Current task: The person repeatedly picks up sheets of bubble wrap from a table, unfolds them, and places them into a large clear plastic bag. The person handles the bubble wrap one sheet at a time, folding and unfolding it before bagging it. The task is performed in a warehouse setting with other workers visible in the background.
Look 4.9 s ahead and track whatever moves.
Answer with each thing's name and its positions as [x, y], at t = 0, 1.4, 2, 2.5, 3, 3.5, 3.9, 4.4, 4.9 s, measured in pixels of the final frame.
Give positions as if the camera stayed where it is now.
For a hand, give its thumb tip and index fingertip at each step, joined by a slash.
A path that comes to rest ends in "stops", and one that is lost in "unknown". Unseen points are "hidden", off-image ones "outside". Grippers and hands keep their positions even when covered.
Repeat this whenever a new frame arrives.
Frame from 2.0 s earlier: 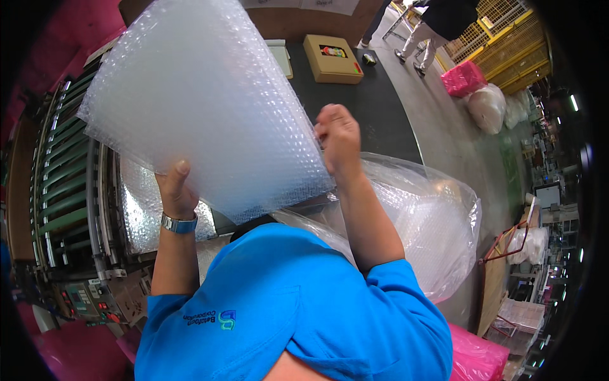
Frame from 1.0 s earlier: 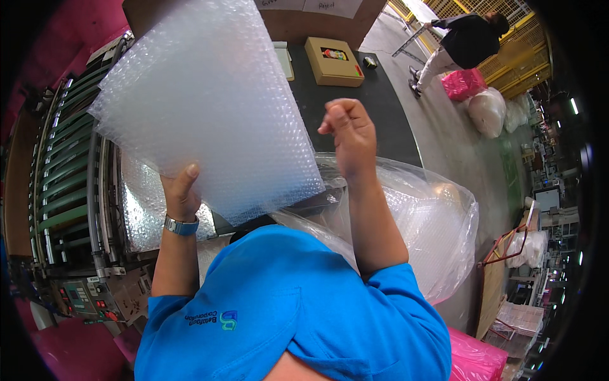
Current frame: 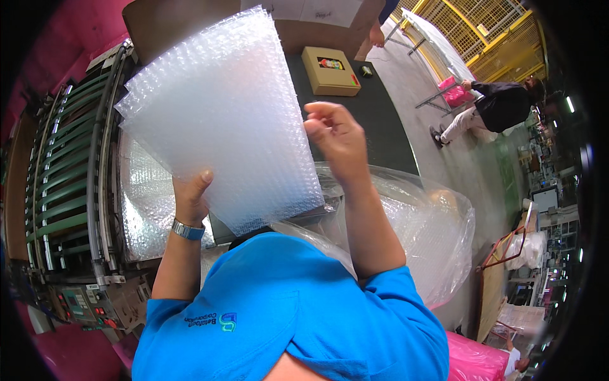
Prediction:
stack of bubble wrap sheets: [226, 124] [206, 138] [190, 153] [188, 158] [210, 153] [247, 144] [339, 172] [352, 188] [397, 194]
left hand: [209, 173]/[198, 146] [169, 157]/[193, 143] [155, 178]/[174, 161] [155, 194]/[176, 172] [176, 193]/[191, 168] [202, 182]/[214, 171] [291, 191]/[281, 161] [323, 195]/[314, 154] [276, 190]/[289, 183]
right hand: [310, 117]/[315, 123] [378, 81]/[369, 93] [259, 133]/[265, 140] [219, 102]/[227, 113] [253, 92]/[252, 106] [382, 142]/[371, 145] [361, 232]/[391, 178] [375, 222]/[390, 189] [412, 227]/[395, 204]

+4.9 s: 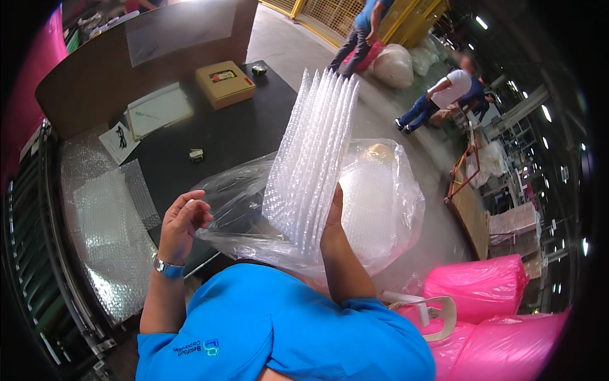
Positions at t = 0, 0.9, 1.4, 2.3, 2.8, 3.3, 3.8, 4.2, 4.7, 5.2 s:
stack of bubble wrap sheets: [309, 162] [271, 192] [250, 199] [261, 190] [317, 181] [385, 221] [370, 209] [353, 194] [347, 194] [373, 262]
large clear plastic bag: [347, 210] [347, 210] [347, 210] [347, 210] [347, 210] [312, 209] [327, 188] [304, 213] [344, 232] [399, 266]
left hand: [190, 202]/[201, 192] [184, 172]/[192, 185] [172, 168]/[179, 186] [171, 182]/[175, 200] [198, 194]/[194, 192] [262, 219]/[260, 221] [295, 189]/[277, 158] [305, 272]/[315, 252] [314, 288]/[316, 282] [383, 358]/[390, 349]
right hand: [337, 184]/[313, 172] [309, 209]/[296, 186] [288, 220]/[283, 187] [290, 202]/[293, 183] [345, 196]/[360, 183] [403, 236]/[409, 232] [375, 234]/[386, 224] [365, 210]/[374, 208] [361, 210]/[370, 201] [398, 279]/[394, 232]

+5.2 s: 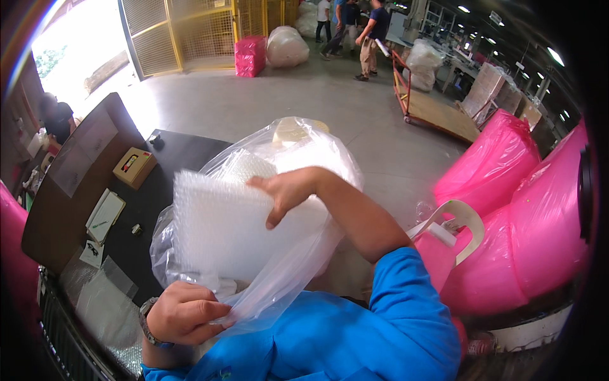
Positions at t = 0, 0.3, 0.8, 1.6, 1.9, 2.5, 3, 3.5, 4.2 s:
stack of bubble wrap sheets: [233, 227] [255, 260] hidden hidden hidden hidden hidden hidden hidden
large clear plastic bag: [271, 214] [363, 202] [222, 155] [219, 194] [236, 204] [307, 204] [319, 176] [279, 174] [298, 150]
left hand: [227, 323]/[227, 311] [264, 327]/[267, 312] [213, 272]/[217, 243] [158, 189]/[163, 183] [165, 189]/[170, 179] [196, 185]/[203, 189] [175, 125]/[194, 122] [154, 125]/[167, 120] [169, 89]/[182, 86]
right hand: [274, 228]/[252, 186] [282, 246]/[259, 222] [269, 218]/[269, 190] [385, 233]/[393, 219] [387, 220]/[388, 211] [425, 208]/[417, 201] [452, 117]/[445, 106] [425, 85]/[411, 83] [429, 102]/[422, 92]

